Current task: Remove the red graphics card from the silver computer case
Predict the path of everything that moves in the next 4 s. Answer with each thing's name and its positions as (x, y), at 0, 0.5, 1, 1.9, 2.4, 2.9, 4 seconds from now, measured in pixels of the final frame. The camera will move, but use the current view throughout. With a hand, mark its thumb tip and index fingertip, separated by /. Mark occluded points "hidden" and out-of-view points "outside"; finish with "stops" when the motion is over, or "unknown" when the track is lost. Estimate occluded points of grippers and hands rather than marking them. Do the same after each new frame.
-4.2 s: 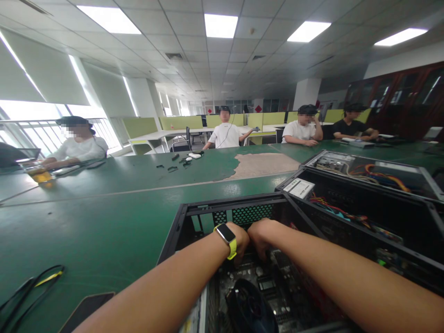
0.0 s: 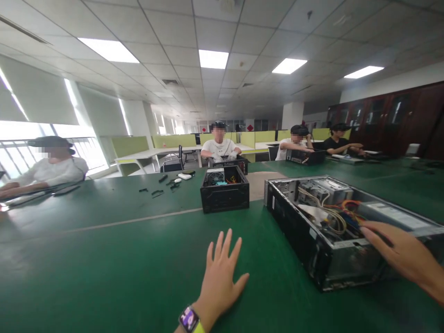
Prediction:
silver computer case: (343, 227) (370, 264) outside outside outside (274, 316) (230, 229)
left hand: (242, 275)/(241, 239) (312, 331)/(291, 259) outside outside unknown
right hand: (369, 233)/(364, 233) (392, 286)/(400, 308) unknown

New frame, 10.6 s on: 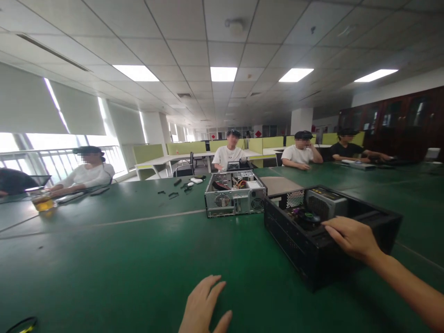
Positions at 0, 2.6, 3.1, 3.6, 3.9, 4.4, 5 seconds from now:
black computer case with loose heatsink: (327, 233) (300, 288) stops
left hand: (225, 312)/(225, 284) (291, 288)/(294, 281) (276, 269)/(279, 261) unknown

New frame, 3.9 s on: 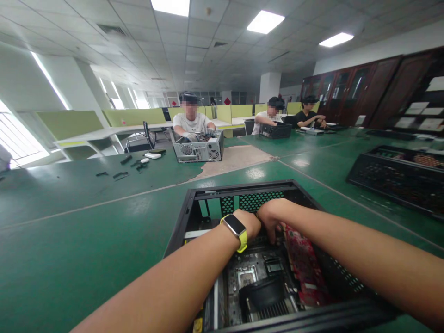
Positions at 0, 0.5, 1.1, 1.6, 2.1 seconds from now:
left hand: (248, 244)/(252, 236) (246, 254)/(252, 238) (247, 251)/(252, 239) (244, 251)/(251, 237) (243, 246)/(253, 236)

